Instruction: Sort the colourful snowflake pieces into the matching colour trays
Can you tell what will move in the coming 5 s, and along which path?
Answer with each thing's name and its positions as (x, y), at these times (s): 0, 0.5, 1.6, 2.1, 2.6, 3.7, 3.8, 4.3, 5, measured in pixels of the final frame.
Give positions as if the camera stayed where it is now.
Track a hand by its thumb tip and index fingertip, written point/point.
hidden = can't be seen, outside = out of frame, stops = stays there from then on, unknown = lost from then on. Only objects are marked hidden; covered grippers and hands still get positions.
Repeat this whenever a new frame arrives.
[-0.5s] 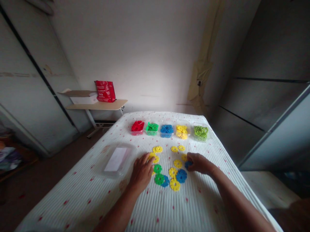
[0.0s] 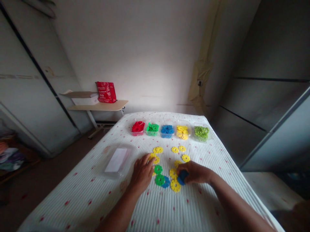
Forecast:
yellow snowflake piece: (160, 150) (160, 150) (160, 150) (160, 150) (160, 150) (165, 148) (170, 143) hidden hidden
left hand: (151, 166)/(155, 159) (152, 166)/(156, 159) (151, 167)/(156, 159) (151, 167)/(156, 159) (151, 167)/(156, 159) (164, 146)/(165, 145) (170, 140)/(171, 139) (173, 135)/(176, 131) (155, 167)/(158, 161)
right hand: (187, 184)/(179, 179) (186, 183)/(183, 178) (194, 144)/(191, 146) (195, 150)/(193, 152) (195, 150)/(194, 152) (195, 149)/(194, 152) (195, 149)/(194, 152) (195, 149)/(194, 152) (192, 149)/(189, 148)

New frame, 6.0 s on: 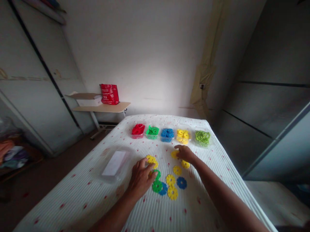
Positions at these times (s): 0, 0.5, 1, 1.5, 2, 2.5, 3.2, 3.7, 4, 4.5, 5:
blue snowflake piece: (182, 183) (182, 183) (182, 183) (182, 183) (185, 184) (166, 134) hidden hidden hidden hidden hidden
yellow snowflake piece: (175, 155) (177, 146) hidden hidden hidden hidden hidden hidden hidden hidden hidden
left hand: (155, 172)/(156, 166) (155, 173)/(156, 168) (152, 171)/(156, 171) (183, 186)/(182, 185) (181, 183)/(183, 183) (163, 136)/(165, 132) (146, 170)/(155, 166) (146, 170)/(154, 166) (147, 170)/(154, 165) (147, 170)/(155, 165) (148, 169)/(154, 162)
right hand: (179, 154)/(174, 150) (179, 147)/(178, 144) (194, 153)/(192, 156) (194, 156)/(194, 158) stops

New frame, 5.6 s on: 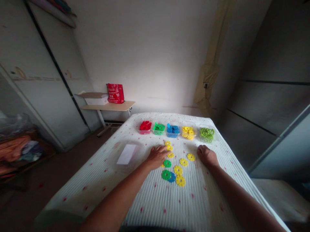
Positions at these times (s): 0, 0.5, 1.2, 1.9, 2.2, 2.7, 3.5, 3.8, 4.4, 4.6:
blue snowflake piece: (171, 177) (171, 177) (174, 170) stops
green snowflake piece: (166, 175) (166, 175) (170, 167) (171, 167) (171, 167) (171, 167) (169, 169) (169, 169) hidden hidden
left hand: (164, 158)/(171, 153) (165, 166)/(170, 159) (169, 173)/(174, 162) (160, 164)/(167, 159) stops
right hand: (199, 150)/(199, 152) (199, 150)/(199, 152) (199, 150)/(199, 152) (199, 150)/(198, 151) (183, 153)/(179, 152) (172, 162)/(169, 158) (174, 168)/(168, 167) (173, 168)/(170, 167) (165, 127)/(165, 124) (172, 131)/(171, 131)

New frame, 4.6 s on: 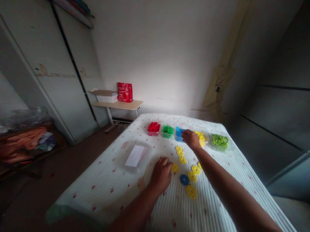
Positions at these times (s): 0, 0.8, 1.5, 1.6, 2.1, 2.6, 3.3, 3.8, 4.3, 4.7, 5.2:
blue snowflake piece: (185, 180) (184, 180) (184, 134) hidden hidden hidden hidden hidden hidden hidden hidden
yellow snowflake piece: (179, 149) (179, 149) (179, 149) (179, 149) (179, 149) (179, 149) (178, 149) (179, 152) (199, 131) hidden hidden
yellow snowflake piece: (180, 153) (180, 153) (180, 153) (180, 153) (180, 153) (180, 153) (179, 153) (179, 153) (199, 133) hidden hidden
left hand: (168, 170)/(175, 165) (186, 189)/(184, 177) (185, 137)/(185, 131) (185, 135)/(184, 128) (174, 155)/(177, 152) (172, 157)/(176, 154) (168, 155)/(171, 152) stops
right hand: (183, 136)/(182, 136) (208, 156)/(206, 156) (208, 156)/(205, 157) (208, 156)/(205, 157) (207, 156)/(205, 157) (206, 156)/(203, 156) (178, 156)/(176, 147) (179, 156)/(178, 149) (198, 131)/(199, 125) (210, 150)/(208, 153) (207, 159)/(206, 161)

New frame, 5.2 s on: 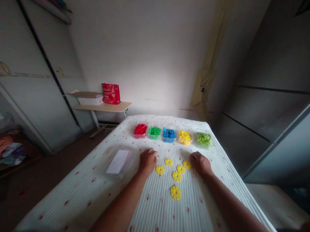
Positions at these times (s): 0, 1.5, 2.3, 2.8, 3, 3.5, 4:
yellow snowflake piece: (169, 162) (166, 165) (164, 159) (182, 133) hidden hidden hidden
yellow snowflake piece: (160, 169) (160, 167) (164, 160) (182, 134) hidden hidden hidden
yellow snowflake piece: (187, 164) (187, 164) (187, 164) (187, 164) (187, 163) (180, 166) (181, 167)
left hand: (155, 157)/(158, 154) (161, 174)/(169, 164) (162, 160)/(164, 163) (181, 136)/(182, 132) (169, 147)/(173, 146) (155, 158)/(159, 157) (155, 158)/(159, 157)
right hand: (192, 157)/(190, 159) (192, 157)/(191, 160) (192, 157)/(191, 160) (192, 157)/(191, 160) (186, 159)/(186, 161) (179, 170)/(179, 165) (181, 171)/(180, 167)

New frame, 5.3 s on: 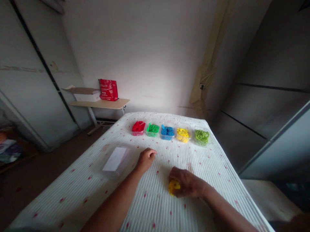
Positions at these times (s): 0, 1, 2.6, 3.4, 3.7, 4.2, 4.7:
clear tray of red snowflake pieces: (139, 128) (139, 128) hidden (150, 162) stops
yellow snowflake piece: (175, 185) (181, 158) hidden hidden hidden hidden hidden
yellow snowflake piece: (174, 186) (181, 158) hidden hidden hidden hidden hidden
yellow snowflake piece: (174, 186) (181, 159) hidden hidden hidden hidden hidden
yellow snowflake piece: (173, 188) (180, 159) hidden hidden hidden hidden hidden
right hand: (176, 194)/(170, 184) (179, 161)/(179, 157) (177, 154)/(176, 159) (178, 155)/(176, 158) stops

